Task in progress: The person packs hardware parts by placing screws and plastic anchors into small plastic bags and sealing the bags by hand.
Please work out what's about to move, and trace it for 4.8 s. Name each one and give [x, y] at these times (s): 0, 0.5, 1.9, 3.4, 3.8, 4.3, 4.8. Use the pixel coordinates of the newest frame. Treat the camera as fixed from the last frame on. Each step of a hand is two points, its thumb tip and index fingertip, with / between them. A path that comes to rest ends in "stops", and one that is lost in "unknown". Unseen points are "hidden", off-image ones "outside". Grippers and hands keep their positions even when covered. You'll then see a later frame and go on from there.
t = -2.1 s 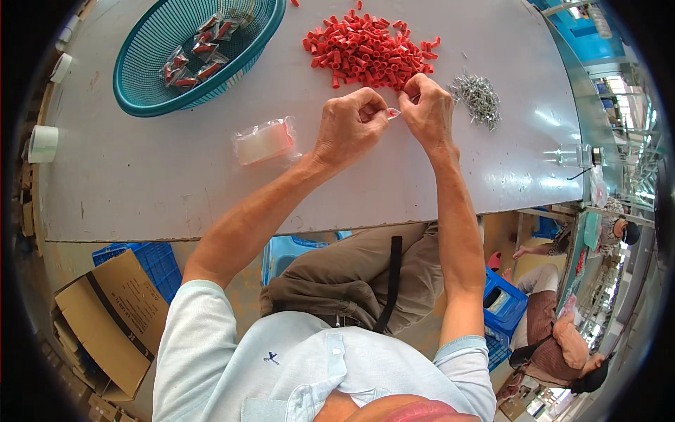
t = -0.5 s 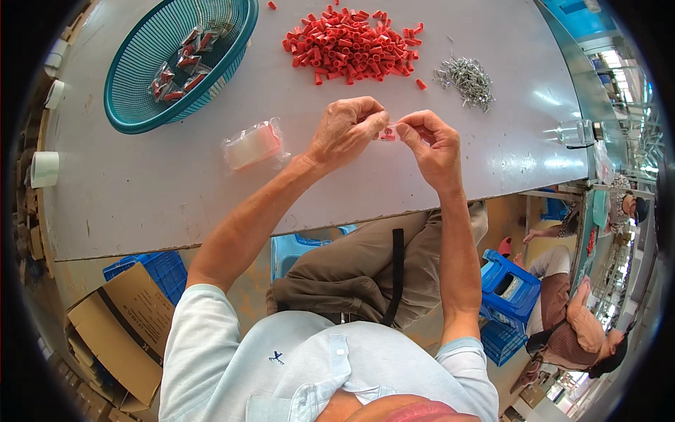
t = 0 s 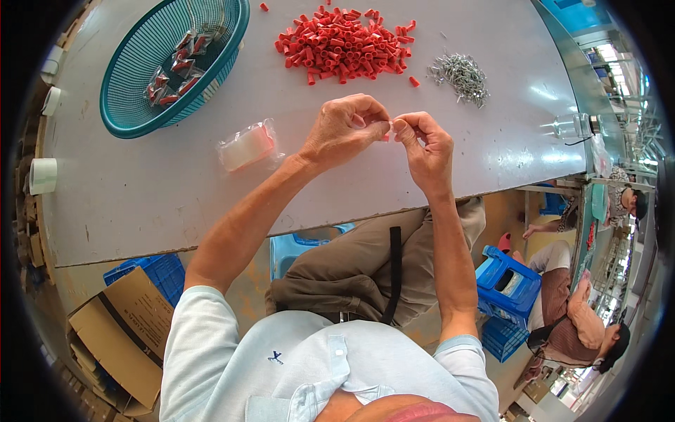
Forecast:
small clear zip bag: [388, 132] [389, 136] [390, 127] [402, 130] outside hidden hidden
left hand: [387, 127]/[385, 120] [389, 126]/[390, 123] [391, 113]/[391, 112] [398, 117]/[397, 116] [398, 132]/[397, 126] [334, 191]/[332, 186] [266, 156]/[263, 147]
right hand: [397, 122]/[397, 123] [394, 127]/[394, 124] [402, 120]/[396, 113] [405, 126]/[402, 121] outside [323, 123]/[315, 123] [285, 133]/[278, 130]

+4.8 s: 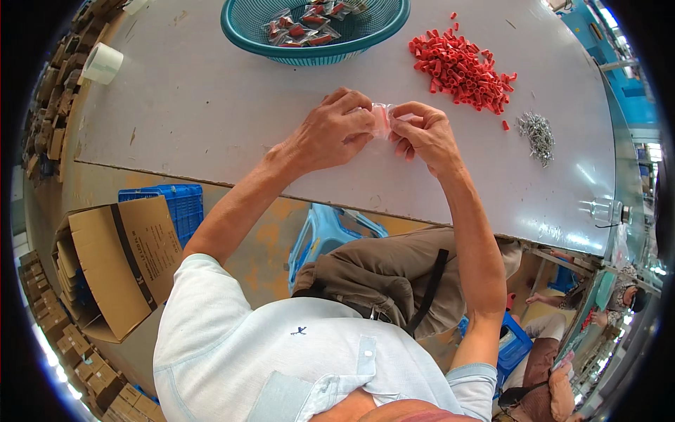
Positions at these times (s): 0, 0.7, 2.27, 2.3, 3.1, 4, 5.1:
small clear zip bag: [384, 118] [396, 121] [489, 140] [488, 139] [485, 137] [488, 146] [492, 146]
left hand: [369, 136]/[373, 126] [370, 135]/[372, 127] [480, 137]/[475, 135] [479, 136]/[474, 134] [484, 144]/[478, 141] stops
right hand: [393, 123]/[386, 118] [409, 122]/[404, 124] [497, 148]/[495, 149] [498, 147]/[497, 148] [492, 140]/[485, 138] [491, 146]/[486, 146] [525, 146]/[527, 139]

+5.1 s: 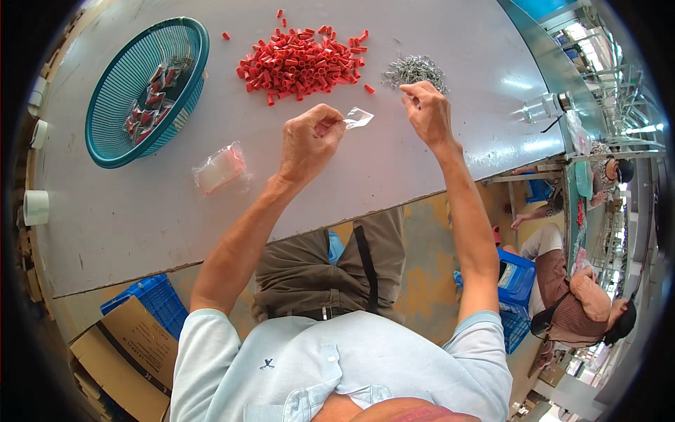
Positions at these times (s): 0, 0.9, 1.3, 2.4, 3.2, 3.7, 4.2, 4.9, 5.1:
small clear zip bag: [358, 118] [357, 118] [347, 111] [340, 118] [340, 122] [343, 125] [334, 112] [352, 126] [340, 120]
red plastic anchor: [369, 89] [369, 89] [369, 89] [369, 89] [369, 89] [369, 89] [357, 99] hidden hidden
pinch of small metal screws: hidden [391, 95] [385, 97] [344, 115] hidden hidden hidden hidden hidden
left hand: [342, 124]/[341, 121] [340, 124]/[340, 119] [333, 118]/[332, 114] [333, 118]/[330, 116] [332, 120]/[333, 120] [333, 124]/[333, 122] [325, 114]/[324, 111] [344, 125]/[345, 121] [332, 116]/[331, 112]
right hand: [405, 96]/[403, 88] [396, 95]/[396, 96] [389, 104]/[390, 101] [347, 112]/[345, 112] [342, 125]/[341, 116] [357, 120]/[358, 118] [362, 102]/[365, 101] [352, 123]/[353, 120] [346, 120]/[347, 115]

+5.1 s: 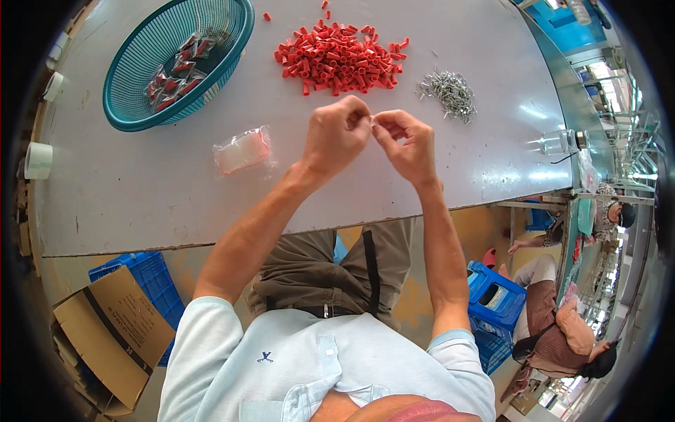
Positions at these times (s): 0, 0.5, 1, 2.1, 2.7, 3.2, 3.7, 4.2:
small clear zip bag: [372, 122] [379, 127] [380, 128] [383, 129] [383, 135] [387, 142] [390, 150] [392, 147]
left hand: [365, 117]/[365, 114] [371, 125]/[369, 122] [371, 126]/[369, 124] [375, 125]/[377, 120] [378, 124]/[377, 126] [386, 135]/[388, 130] [387, 141]/[389, 140] [387, 142]/[388, 138]
right hand: [378, 124]/[380, 119] [422, 46]/[412, 33] [420, 50]/[415, 48] [386, 122]/[386, 123] [391, 133]/[395, 126] [396, 134]/[394, 132] [394, 142]/[393, 142] [401, 142]/[401, 138]

